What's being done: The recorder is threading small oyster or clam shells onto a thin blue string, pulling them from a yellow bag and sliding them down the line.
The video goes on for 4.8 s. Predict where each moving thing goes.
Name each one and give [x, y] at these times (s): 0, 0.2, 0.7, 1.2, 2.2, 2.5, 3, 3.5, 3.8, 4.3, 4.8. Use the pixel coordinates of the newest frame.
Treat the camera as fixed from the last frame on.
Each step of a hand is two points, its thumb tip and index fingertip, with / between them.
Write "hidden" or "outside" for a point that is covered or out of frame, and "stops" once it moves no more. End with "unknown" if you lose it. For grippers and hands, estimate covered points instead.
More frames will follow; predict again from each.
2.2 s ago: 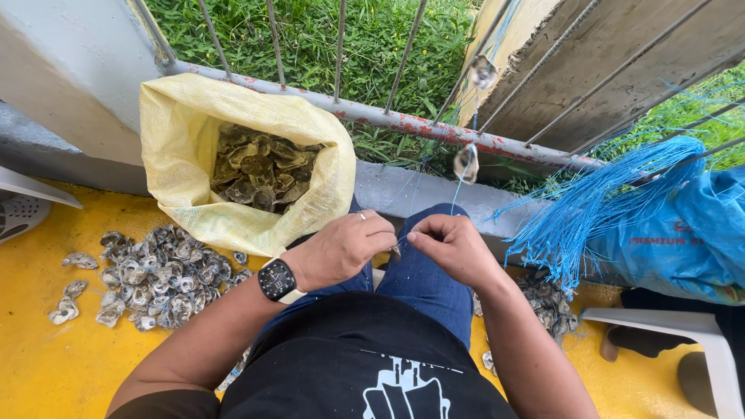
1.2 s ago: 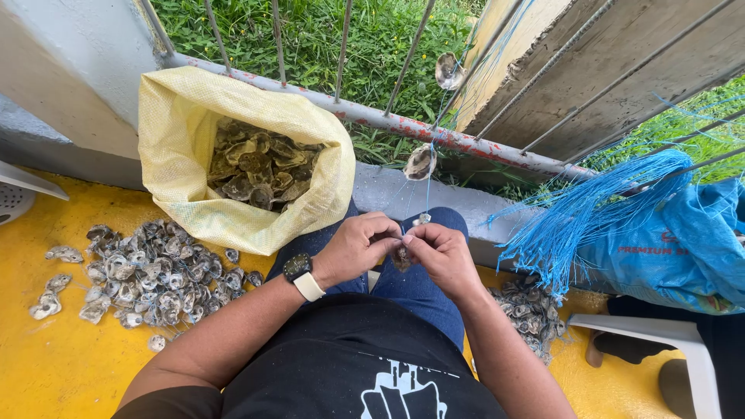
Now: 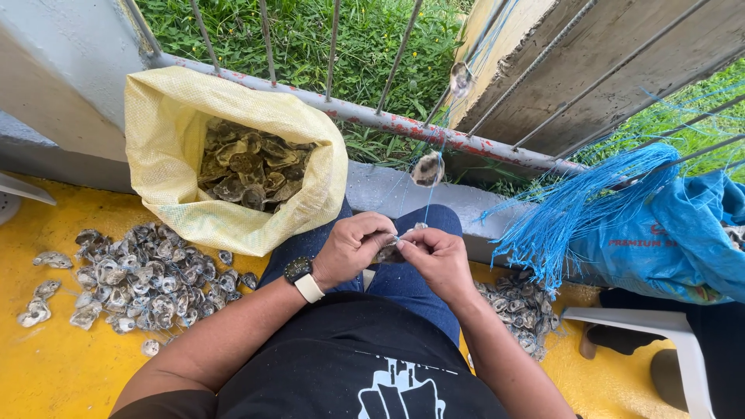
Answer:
blue string with threaded shells: [432, 186] [437, 188] [448, 194] [441, 182] [439, 177] [418, 185] [447, 192] [451, 161] [419, 164] [447, 31] [447, 31]
gray-brown oyster shell: [387, 250] [387, 246] [391, 238] [393, 265] [393, 250] [406, 263] [403, 249] [369, 276] [370, 283] [393, 158] [393, 158]
left hand: [389, 238]/[392, 236] [383, 235]/[385, 237] [372, 240]/[377, 239] [391, 245]/[398, 238] [395, 240]/[396, 235] [403, 240]/[402, 234] [394, 244]/[386, 244] [376, 259]/[380, 259] [372, 266]/[372, 264] [365, 222]/[364, 218] [379, 207]/[372, 189]
right hand: [401, 245]/[400, 242] [399, 246]/[396, 240] [412, 244]/[414, 250] [402, 248]/[399, 245] [405, 250]/[407, 243] [418, 242]/[412, 240] [413, 262]/[417, 265] [400, 241]/[406, 228] [391, 223]/[397, 206] [405, 208]/[405, 205] [410, 219]/[410, 216]

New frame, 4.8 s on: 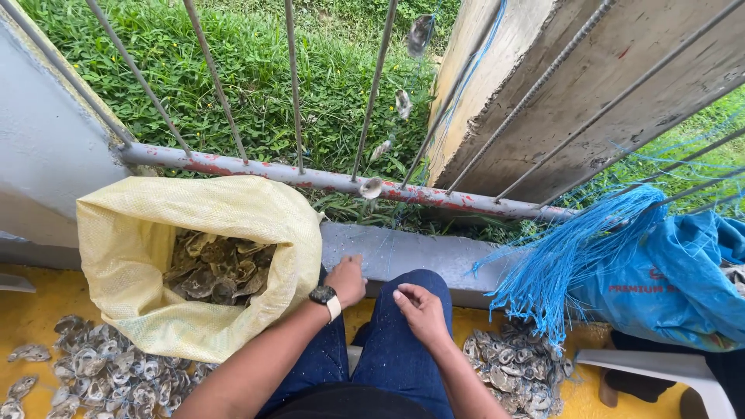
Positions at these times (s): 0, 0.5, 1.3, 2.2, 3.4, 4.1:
thin blue string: hidden [473, 59] [473, 59] outside [494, 212] [363, 313]
left hand: [365, 282]/[357, 262] [359, 303]/[360, 289] [357, 303]/[359, 292] [457, 94]/[450, 60] [366, 251]/[375, 254] [328, 345]/[332, 347]
right hand: [396, 295]/[397, 289] [395, 303]/[398, 295] outside outside [493, 252]/[482, 253] [400, 330]/[397, 309]

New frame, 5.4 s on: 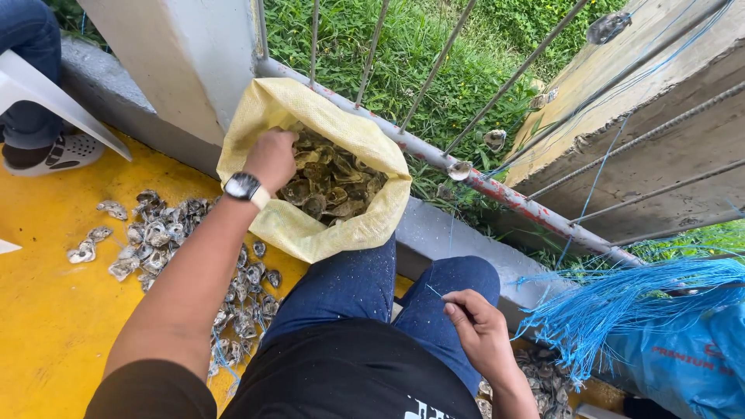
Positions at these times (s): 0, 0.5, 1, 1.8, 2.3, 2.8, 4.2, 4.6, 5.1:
thin blue string: [579, 221] [583, 210] [577, 217] [576, 229] [572, 229] [572, 227] [553, 229] [559, 233] [558, 234]
left hand: [292, 149]/[297, 142] [318, 109]/[316, 100] [312, 170]/[316, 167] [303, 155]/[299, 137] [295, 141]/[300, 138] [330, 155]/[344, 149] [313, 171]/[316, 166] [334, 188]/[329, 191] [316, 171]/[316, 169]
right hand: [447, 308]/[444, 301] [451, 311]/[449, 305] [445, 304]/[444, 298] [452, 309]/[449, 304] [449, 311]/[446, 306] [446, 311]/[443, 306] [426, 292]/[423, 288] stops

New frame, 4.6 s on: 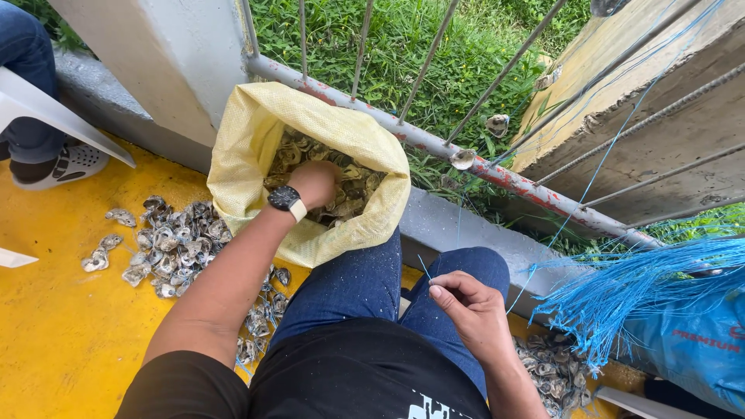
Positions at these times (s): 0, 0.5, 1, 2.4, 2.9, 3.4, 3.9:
white oyster shell: hidden hidden hidden hidden [329, 175] [391, 235] [398, 244]
left hand: [333, 186]/[329, 189] [314, 169]/[313, 167] [340, 174]/[336, 176] [334, 163]/[333, 156] [322, 172]/[323, 159] [390, 240]/[410, 229] [395, 250]/[417, 237]
right hand: [433, 290]/[428, 288] [432, 292]/[429, 288] [435, 290]/[432, 287] [437, 289]/[432, 285] [432, 289]/[428, 286] [424, 269]/[422, 265] [430, 274]/[427, 269]

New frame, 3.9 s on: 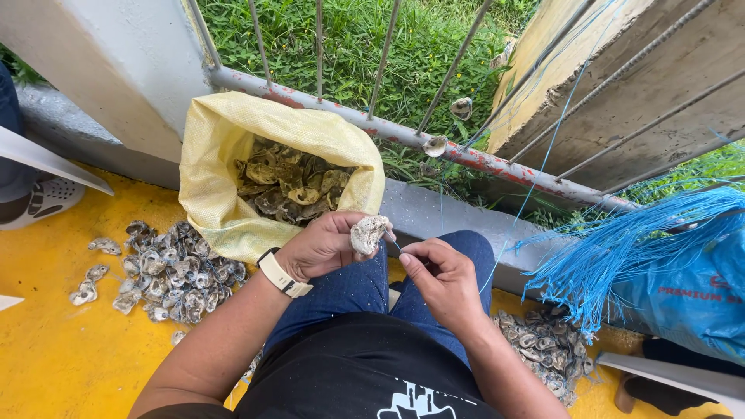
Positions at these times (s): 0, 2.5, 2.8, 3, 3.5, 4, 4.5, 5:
thin blue string: [524, 205] hidden hidden outside outside outside [467, 172] [480, 192]
white oyster shell: [369, 234] outside outside outside outside outside outside [559, 0]
left hand: [366, 240]/[387, 226] outside outside outside outside outside outside outside

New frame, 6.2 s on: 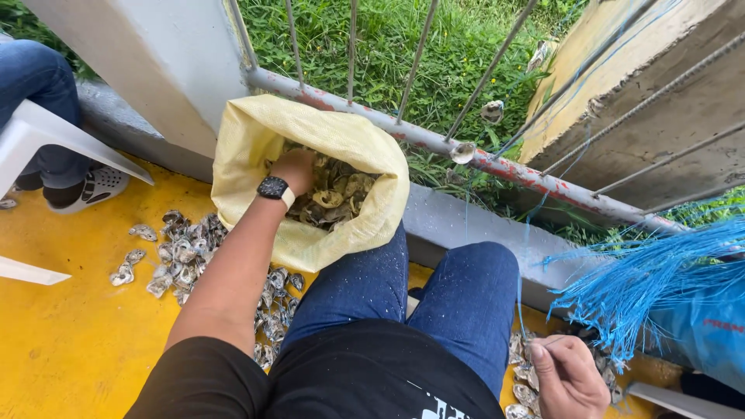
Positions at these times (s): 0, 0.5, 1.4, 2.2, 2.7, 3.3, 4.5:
thin blue string: [526, 239] [495, 231] [493, 228] [466, 227] [464, 227] [462, 228] [457, 234]
pale oyster shell: hidden [315, 187] [320, 181] [360, 200] [299, 180] hidden hidden
left hand: [310, 172]/[311, 161] [309, 192]/[317, 174] [310, 185]/[314, 183] [347, 210]/[353, 209] [287, 200]/[293, 192] [367, 209]/[375, 204] [341, 198]/[342, 190]
right hand: [536, 345]/[538, 340] [496, 326]/[496, 317] [495, 329]/[493, 321] [447, 306]/[444, 302] [453, 303]/[449, 299] [462, 304]/[458, 300] [451, 310]/[446, 306]

